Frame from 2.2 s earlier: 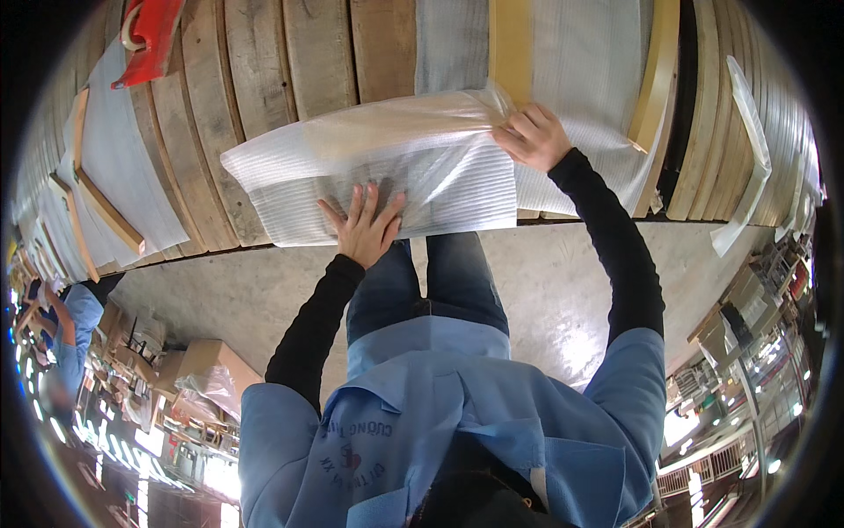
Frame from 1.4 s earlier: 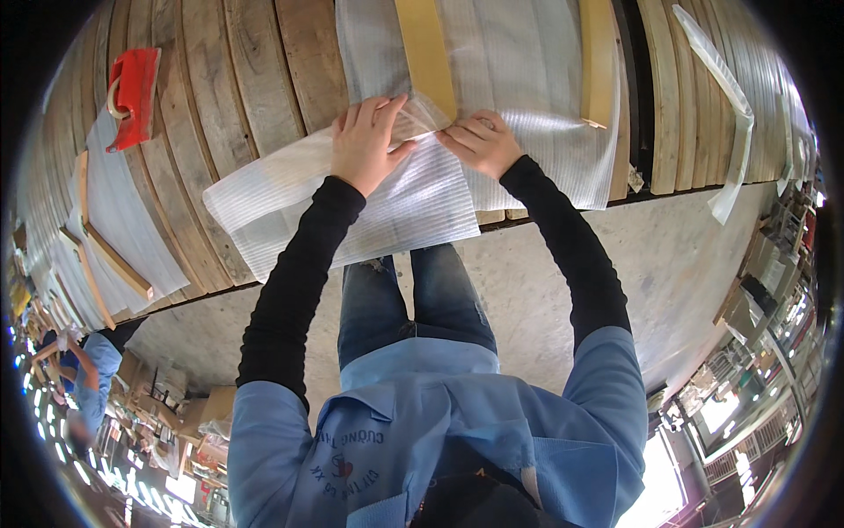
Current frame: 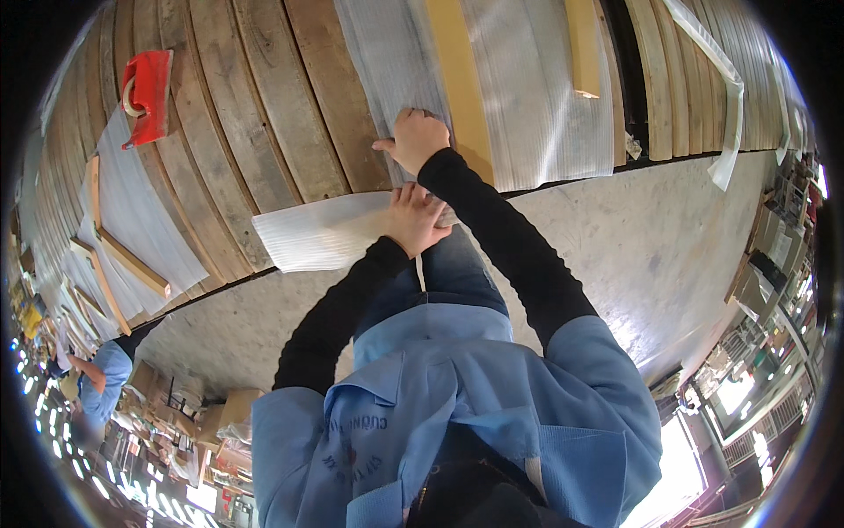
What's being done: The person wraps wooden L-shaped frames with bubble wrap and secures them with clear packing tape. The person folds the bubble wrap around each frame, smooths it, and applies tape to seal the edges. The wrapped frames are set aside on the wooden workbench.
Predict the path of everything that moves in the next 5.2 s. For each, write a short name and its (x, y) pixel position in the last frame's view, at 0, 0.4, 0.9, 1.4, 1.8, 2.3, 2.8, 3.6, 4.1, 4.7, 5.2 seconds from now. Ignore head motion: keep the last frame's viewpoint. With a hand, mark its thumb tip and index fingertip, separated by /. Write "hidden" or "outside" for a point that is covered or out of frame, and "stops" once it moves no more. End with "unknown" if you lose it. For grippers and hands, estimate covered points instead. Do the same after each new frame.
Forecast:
L-shaped wooden frame: (468, 119) (480, 182) (492, 191) (469, 120) (460, 123) (453, 109) (435, 82) (442, 95) (437, 81) (425, 62) (432, 70)
white translucent wrap sheet: (336, 231) (348, 274) (356, 278) (360, 251) (354, 250) (359, 250) (358, 244) (353, 227) (340, 220) (333, 216) (321, 210)
white translucent wrap sheet: (508, 73) (496, 121) (496, 121) (496, 121) (512, 89) (516, 100) (515, 110) (513, 95) (511, 72) (491, 29) (482, 22)
left hand: (445, 227)/(443, 197) (452, 285)/(456, 244) (452, 282)/(462, 243) (450, 236)/(447, 204) (443, 232)/(443, 208) (439, 235)/(443, 199) (436, 221)/(434, 185) (433, 201)/(394, 160) (415, 194)/(394, 150) (426, 151)/(416, 148) (407, 143)/(397, 128)
right hand: (380, 140)/(407, 129) (592, 174)/(577, 152) (483, 277)/(478, 277) (394, 160)/(421, 145) (390, 137)/(399, 138) (375, 136)/(381, 122) (359, 104)/(373, 99) (441, 139)/(457, 139) (447, 140)/(462, 142) (401, 34)/(438, 14) (411, 46)/(445, 18)

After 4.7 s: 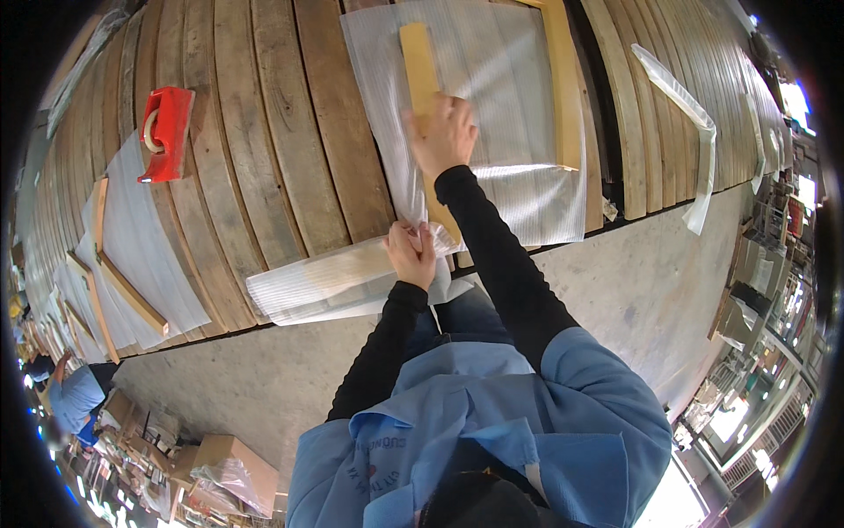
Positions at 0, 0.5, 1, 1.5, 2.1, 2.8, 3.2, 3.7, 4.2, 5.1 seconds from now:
L-shaped wooden frame: (429, 145) (408, 137) (428, 169) (467, 198) (481, 215) (468, 209) (465, 205) (456, 193) (459, 178) (407, 202)
L-shaped wooden frame with black bracket: (563, 66) (563, 66) (563, 66) (563, 66) (563, 66) (563, 66) (563, 66) (561, 94) (608, 79) (431, 266)
white translucent wrap sheet: (340, 281) (330, 275) (349, 278) (351, 277) (358, 280) (340, 267) (335, 266) (331, 266) (329, 268) (316, 278)
white translucent wrap sheet: (488, 119) (474, 109) (498, 134) (516, 163) (524, 189) (526, 184) (519, 179) (501, 133) stops
left hand: (425, 226)/(417, 223) (410, 219)/(401, 205) (453, 232)/(449, 208) (437, 248)/(438, 238) (459, 251)/(456, 250) (441, 228)/(436, 231) (442, 232)/(439, 236) (443, 232)/(437, 237) (446, 227)/(442, 231) (459, 253)/(452, 227)
right hand: (409, 117)/(442, 100) (416, 127)/(447, 102) (444, 115)/(449, 108) (471, 131)/(475, 126) (467, 129)/(474, 122) (455, 207)/(451, 202) (459, 211)/(449, 208) (540, 112)/(572, 105) (646, 149)/(640, 148) (555, 225)/(534, 217)

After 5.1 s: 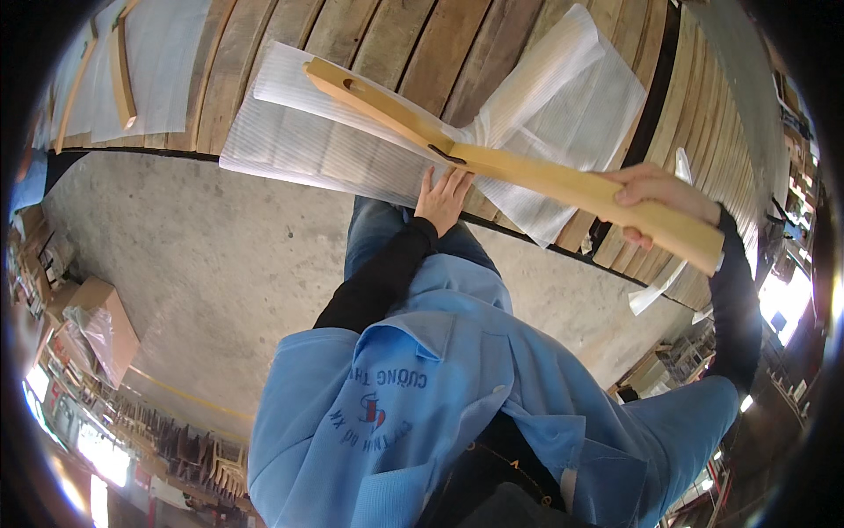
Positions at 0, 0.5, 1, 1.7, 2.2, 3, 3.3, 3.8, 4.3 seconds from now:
L-shaped wooden frame with black bracket: (508, 166) (542, 116) (488, 96) (491, 117) (488, 120) (502, 138) (497, 138) (495, 139) (489, 133)
white translucent wrap sheet: (330, 136) (353, 103) (353, 103) (353, 103) (353, 103) (353, 103) (323, 114) (324, 129) (325, 130)
white translucent wrap sheet: (561, 119) (561, 119) (561, 119) (574, 132) (571, 139) (545, 185) stops
left hand: (461, 196)/(472, 171) (483, 164)/(504, 120) (423, 161)/(443, 130) (419, 176)/(443, 145) (419, 171)/(441, 142) (367, 139)/(367, 105) (349, 146)/(324, 116) (381, 157)/(349, 128) (390, 168)/(371, 132)
right hand: (619, 195)/(586, 189) (613, 83)/(612, 116) (582, 66)/(580, 82) (544, 87)/(548, 92) (549, 88)/(561, 94) (497, 99)/(543, 91) (499, 99)/(544, 90) (506, 95)/(551, 86) (507, 89)/(550, 85)

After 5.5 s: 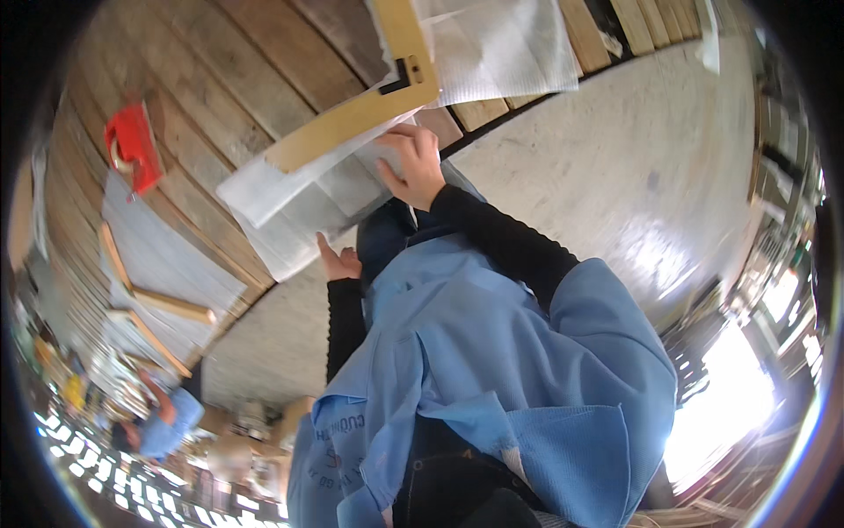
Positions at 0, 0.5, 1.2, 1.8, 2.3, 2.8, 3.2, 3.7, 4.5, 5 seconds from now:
L-shaped wooden frame: hidden hidden hidden (384, 38) (374, 44) (343, 69) (333, 71) (330, 65) hidden hidden
L-shaped wooden frame with black bracket: (409, 63) (409, 63) (412, 55) (397, 52) (389, 56) (368, 69) (364, 69) (364, 68) (399, 78) (399, 78)
white translucent wrap sheet: (316, 198) (352, 192) (412, 196) (424, 172) (420, 169) (422, 173) (412, 174) (449, 160) (364, 183) (325, 229)
left hand: (318, 229)/(326, 237) (285, 251)/(293, 247) (365, 137)/(361, 70) (367, 122)/(347, 76) (356, 130)/(334, 86) (335, 144)/(315, 76) (331, 152)/(310, 87) (332, 155)/(313, 93) (321, 244)/(288, 226) (294, 249)/(309, 247)
right hand: (376, 167)/(381, 129) (402, 185)/(409, 183) (395, 125)/(409, 123) (404, 116)/(404, 119) (407, 100)/(384, 114) (403, 107)/(382, 108) (387, 133)/(381, 107) (418, 106)/(424, 89) (403, 194)/(417, 179) (439, 183)/(442, 162)

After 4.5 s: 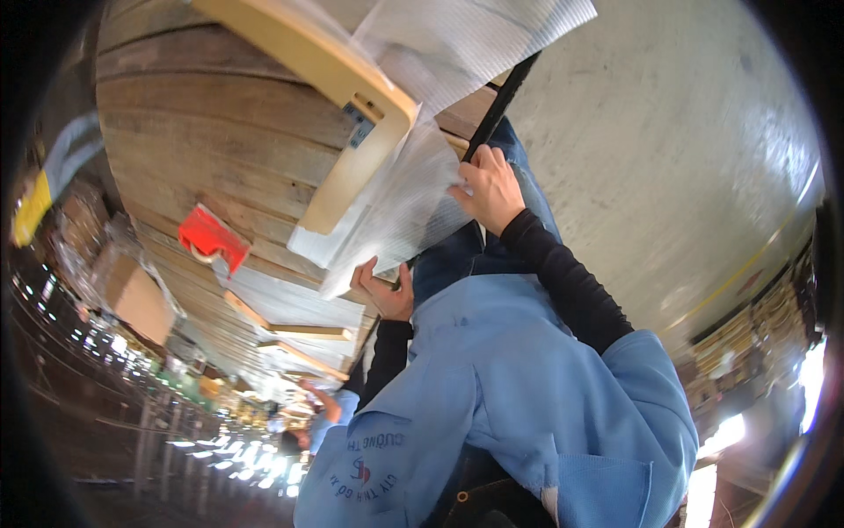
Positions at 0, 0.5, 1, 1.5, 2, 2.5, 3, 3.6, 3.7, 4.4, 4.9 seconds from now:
L-shaped wooden frame with black bracket: (363, 92) (363, 92) (363, 92) (360, 24) (333, 21) (331, 15) (362, 18) (371, 10) (373, 10) (270, 77) (276, 75)
white translucent wrap sheet: (389, 211) (394, 228) (323, 164) (321, 179) (310, 238) (417, 269) (501, 256) (589, 143) (600, 126) (382, 147) (357, 154)
white translucent wrap sheet: (462, 40) (462, 40) (462, 40) (462, 40) outside outside outside outside outside (273, 9) (276, 12)
left hand: (401, 262)/(361, 259) (377, 274)/(405, 258) (274, 188)/(281, 180) (324, 240)/(328, 228) (331, 262)/(328, 235) (310, 172)/(307, 161) (394, 177)/(374, 173) (493, 134)/(473, 114) (502, 132)/(480, 108) (340, 190)/(302, 139) (340, 184)/(302, 143)
right hand: (453, 193)/(463, 170) (457, 185)/(456, 156) (306, 42)/(313, 25) (403, 149)/(357, 138) (375, 164)/(348, 128) (390, 159)/(372, 133) (406, 144)/(389, 123) (361, 122)/(347, 102) (354, 119)/(339, 101) (316, 104)/(302, 92) (268, 245)/(270, 237)

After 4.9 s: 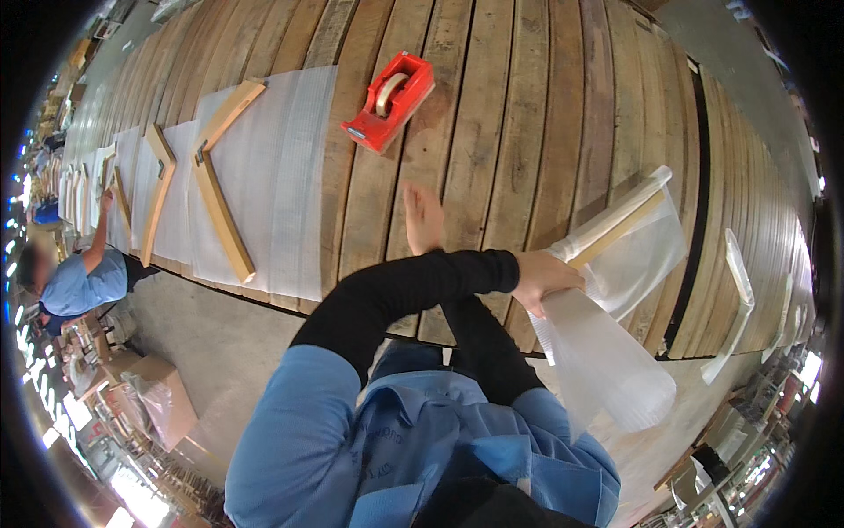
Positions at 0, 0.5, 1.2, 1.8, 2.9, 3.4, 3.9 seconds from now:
L-shaped wooden frame with black bracket: (596, 247) (585, 240) (591, 246) (585, 271) (584, 264) (595, 264) (580, 242)
white translucent wrap sheet: (600, 354) (595, 371) (573, 366) (504, 209) (489, 187) (495, 170) (474, 185)
white translucent wrap sheet: (630, 251) (624, 250) (628, 254) (587, 317) (587, 317) (621, 287) (623, 273)
left hand: (548, 317)/(580, 297) (548, 318)/(580, 299) (533, 306)/(573, 287) (509, 298)/(555, 275) (548, 306)/(607, 212) (524, 252)/(532, 191) (462, 169)/(461, 150)
right hand: (412, 194)/(410, 189) (364, 129)/(367, 137) (400, 292)/(401, 284) (512, 286)/(518, 294) (521, 268)/(561, 262) (510, 263)/(551, 238) (514, 282)/(542, 239)

